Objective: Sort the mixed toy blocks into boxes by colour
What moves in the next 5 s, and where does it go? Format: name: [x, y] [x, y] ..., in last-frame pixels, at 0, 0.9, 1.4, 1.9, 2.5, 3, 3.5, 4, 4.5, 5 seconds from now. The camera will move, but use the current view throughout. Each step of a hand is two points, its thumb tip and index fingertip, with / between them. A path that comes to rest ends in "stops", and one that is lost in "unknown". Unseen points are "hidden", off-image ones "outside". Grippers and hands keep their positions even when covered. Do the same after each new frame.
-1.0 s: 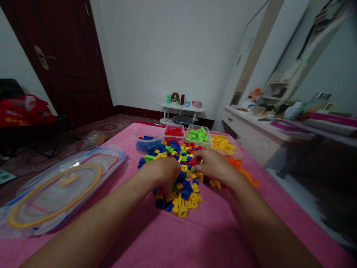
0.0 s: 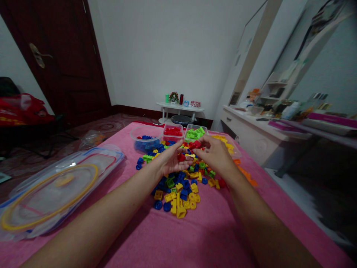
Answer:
red toy block: [195, 145] [202, 142] [192, 146] hidden hidden hidden hidden hidden hidden hidden
left hand: [183, 140]/[189, 151] [192, 156]/[189, 150] [185, 143]/[189, 149] [183, 118]/[179, 117] [235, 200]/[225, 182] [211, 173]/[208, 171] [181, 162]/[179, 155] [178, 163]/[178, 161] [166, 152]/[169, 151] [175, 160]/[176, 155]
right hand: [195, 149]/[195, 147] [202, 149]/[201, 143] [196, 147]/[191, 143] [209, 139]/[205, 136] [227, 129]/[222, 127] [216, 137]/[211, 135] [203, 164]/[201, 165] [184, 179]/[184, 173] [195, 170]/[194, 164] [203, 161]/[200, 161]

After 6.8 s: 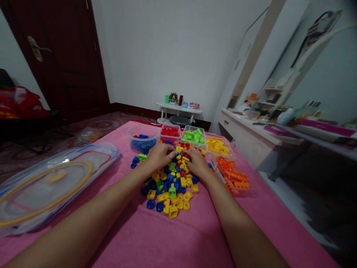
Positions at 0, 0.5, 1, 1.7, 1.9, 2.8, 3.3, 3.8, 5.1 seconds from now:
orange toy block: hidden [188, 160] [218, 149] hidden hidden hidden hidden hidden hidden
left hand: [177, 153]/[175, 157] [174, 157]/[175, 157] [174, 158]/[174, 159] [174, 158]/[174, 158] [174, 158]/[175, 158] [185, 145]/[186, 142] [184, 142]/[181, 138] [165, 149]/[165, 146] [164, 163]/[166, 162]
right hand: [190, 163]/[183, 152] [193, 165]/[188, 159] [222, 153]/[220, 148] [194, 172]/[191, 169] [192, 171]/[192, 169] [189, 141]/[184, 146] [188, 142]/[183, 149] [185, 162]/[183, 161] [187, 162]/[187, 161]

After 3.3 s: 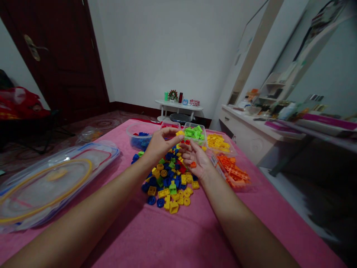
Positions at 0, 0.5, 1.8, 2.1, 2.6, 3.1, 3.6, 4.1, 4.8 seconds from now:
pile of mixed toy blocks: [172, 175] [172, 175] [172, 175] [172, 175] [172, 175] [172, 175] [175, 163] [169, 166] [176, 168]
orange toy block: hidden hidden hidden [176, 151] [204, 141] hidden hidden hidden hidden
left hand: [183, 139]/[181, 135] [165, 147]/[164, 143] [164, 160]/[166, 159] [174, 150]/[174, 147] [180, 142]/[179, 145] [176, 143]/[174, 146] [167, 135]/[165, 138] [155, 131]/[155, 133] [152, 126]/[153, 127]
right hand: [188, 139]/[183, 146] [185, 160]/[183, 159] [187, 159]/[187, 158] [178, 150]/[178, 148] [197, 143]/[202, 148] [223, 150]/[228, 154] [139, 206]/[136, 185] [160, 174]/[158, 167] [151, 155]/[155, 154]

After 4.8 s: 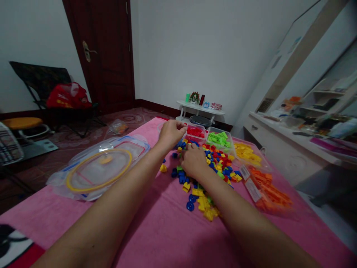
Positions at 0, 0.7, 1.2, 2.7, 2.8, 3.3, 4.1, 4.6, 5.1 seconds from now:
yellow toy block: hidden hidden hidden hidden hidden [213, 161] [232, 141] [239, 144] hidden
left hand: [187, 128]/[186, 129] [189, 133]/[189, 135] [201, 153]/[202, 152] [206, 165]/[207, 158] [209, 166]/[207, 159] [206, 162]/[205, 157] [204, 149]/[205, 149] [199, 151]/[199, 149] [186, 157]/[189, 156]
right hand: [181, 156]/[183, 156] [182, 164]/[181, 163] [217, 154]/[212, 152] [213, 164]/[211, 154] [211, 164]/[210, 151] [210, 164]/[210, 157] [229, 144]/[229, 140] [235, 145]/[236, 141] [199, 163]/[200, 157]

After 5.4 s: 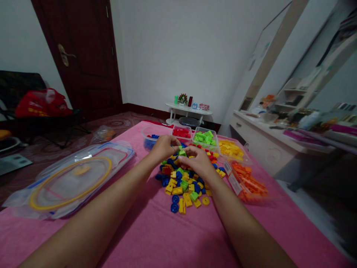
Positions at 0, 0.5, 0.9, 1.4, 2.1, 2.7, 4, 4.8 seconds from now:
green toy block: [182, 153] [194, 145] [203, 135] hidden hidden hidden hidden hidden
left hand: [178, 149]/[180, 148] [183, 155]/[185, 150] [183, 157]/[185, 156] [183, 157]/[185, 156] [183, 157]/[185, 157] [183, 157]/[185, 157] [182, 158]/[183, 149] [186, 154]/[189, 154]
right hand: [179, 156]/[182, 154] [191, 146]/[195, 147] [204, 133]/[207, 135] [209, 132]/[211, 133] [204, 145]/[205, 146] [204, 152]/[203, 152] [193, 150]/[188, 152] [202, 176]/[200, 171]

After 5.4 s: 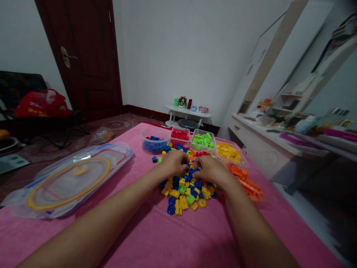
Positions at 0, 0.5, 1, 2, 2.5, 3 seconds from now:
handful of blue toy blocks: [186, 164] [188, 153] [155, 128] hidden hidden hidden
left hand: [185, 166]/[189, 163] [186, 153]/[191, 152] [159, 131]/[160, 123] [163, 136]/[164, 132] [145, 143]/[147, 140] [156, 138]/[158, 137]
right hand: [196, 175]/[197, 169] [191, 155]/[188, 145] [191, 151]/[188, 146] [183, 158]/[179, 157] stops

